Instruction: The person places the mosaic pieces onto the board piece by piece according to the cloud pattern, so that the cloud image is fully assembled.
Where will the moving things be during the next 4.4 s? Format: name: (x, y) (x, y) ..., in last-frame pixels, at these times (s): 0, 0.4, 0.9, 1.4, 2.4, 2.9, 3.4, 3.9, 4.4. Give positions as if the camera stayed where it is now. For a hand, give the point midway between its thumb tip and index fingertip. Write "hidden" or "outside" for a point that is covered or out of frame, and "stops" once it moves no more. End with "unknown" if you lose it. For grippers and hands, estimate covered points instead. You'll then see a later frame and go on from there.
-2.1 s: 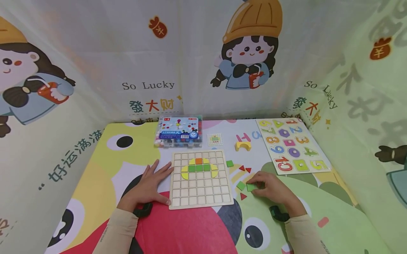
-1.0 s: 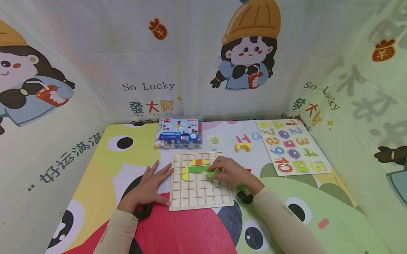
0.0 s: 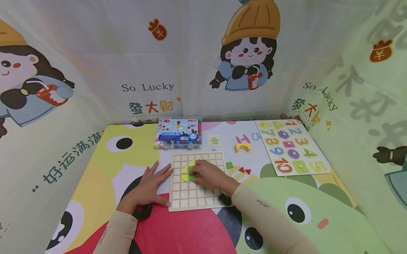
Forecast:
green square tile: (240, 188) (240, 188) (240, 188) (240, 188) (240, 188) (241, 186) (242, 186) (241, 183) (224, 174)
right hand: (190, 181) (189, 181) (192, 181) (206, 177) (241, 189) (241, 188) (242, 189) (240, 186) (224, 176)

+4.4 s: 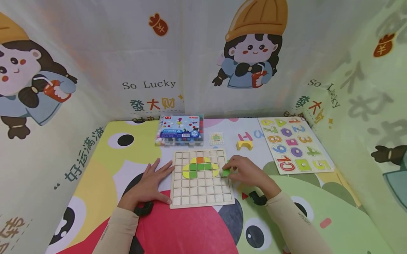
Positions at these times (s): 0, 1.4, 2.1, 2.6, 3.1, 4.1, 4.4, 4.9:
green square tile: (225, 173) (200, 175) stops
right hand: (226, 175) (199, 177) (199, 177) (200, 177) (211, 172) (231, 166) (231, 167) (233, 168)

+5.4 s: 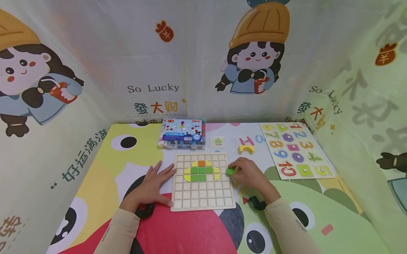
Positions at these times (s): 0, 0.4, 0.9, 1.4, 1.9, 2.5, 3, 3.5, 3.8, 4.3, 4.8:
green square tile: (230, 171) (216, 176) (209, 177) stops
red triangle tile: (245, 200) (245, 200) (245, 200) (245, 200) (245, 200) (245, 200) (245, 200) (244, 196) (242, 190) (222, 183) (199, 184)
right hand: (231, 174) (215, 177) (209, 179) (209, 179) (213, 176) (241, 190) (243, 202) (242, 198) (241, 194) (220, 186) (197, 189)

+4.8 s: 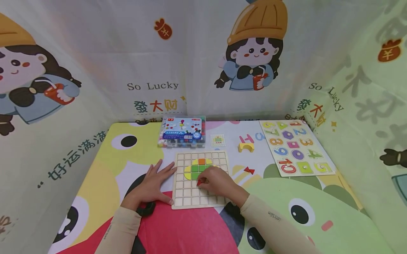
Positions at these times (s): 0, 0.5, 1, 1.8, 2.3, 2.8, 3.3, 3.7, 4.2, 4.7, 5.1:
red triangle tile: (247, 169) (247, 169) (247, 169) (247, 169) (247, 169) (247, 169) (246, 169) (246, 170) (246, 170) (243, 171) (232, 173)
right hand: (197, 187) (194, 190) (194, 190) (195, 189) (217, 185) (239, 176) (248, 170) (247, 173) (247, 173) (244, 174) (231, 178)

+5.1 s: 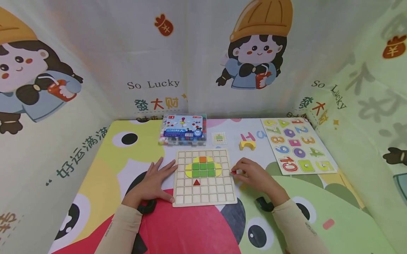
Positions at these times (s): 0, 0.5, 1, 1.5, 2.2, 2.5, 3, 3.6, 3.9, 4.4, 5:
red triangle tile: (234, 172) (213, 177) (204, 182) stops
right hand: (233, 177) (212, 183) (203, 187) (203, 187) (208, 188) (216, 188) (238, 180) (254, 173) stops

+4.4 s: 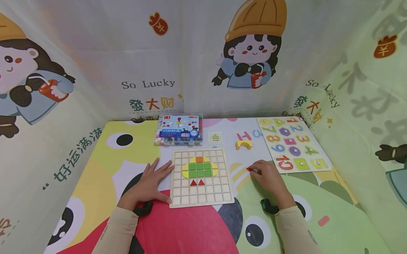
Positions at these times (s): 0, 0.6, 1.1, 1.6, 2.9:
red triangle tile: (250, 169) (249, 169) (233, 172) (214, 179) hidden
right hand: (251, 173) (249, 172) (233, 177) (214, 184) unknown

